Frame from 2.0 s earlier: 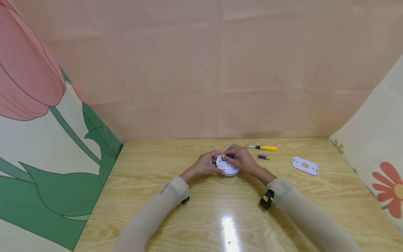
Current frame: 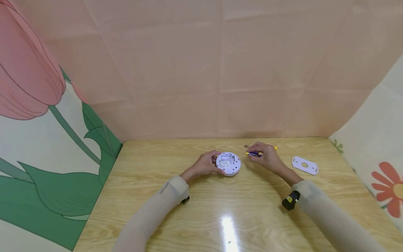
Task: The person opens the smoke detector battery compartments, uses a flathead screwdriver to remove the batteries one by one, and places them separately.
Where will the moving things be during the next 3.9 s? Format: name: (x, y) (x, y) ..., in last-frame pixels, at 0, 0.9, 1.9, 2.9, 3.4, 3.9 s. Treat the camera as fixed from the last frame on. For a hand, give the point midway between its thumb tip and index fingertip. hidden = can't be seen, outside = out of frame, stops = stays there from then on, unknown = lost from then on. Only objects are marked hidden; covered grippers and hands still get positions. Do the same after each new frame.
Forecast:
purple and yellow battery: (253, 154) (269, 151) (276, 153) stops
right hand: (255, 155) (271, 152) (280, 154) (281, 155) (287, 153) (294, 155)

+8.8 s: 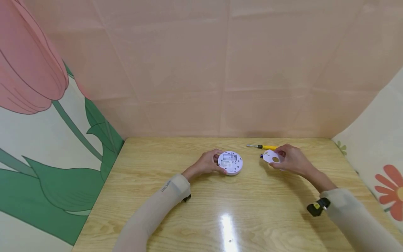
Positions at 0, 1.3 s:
white oval cover plate: (274, 157) (252, 157)
right hand: (280, 159) (258, 159)

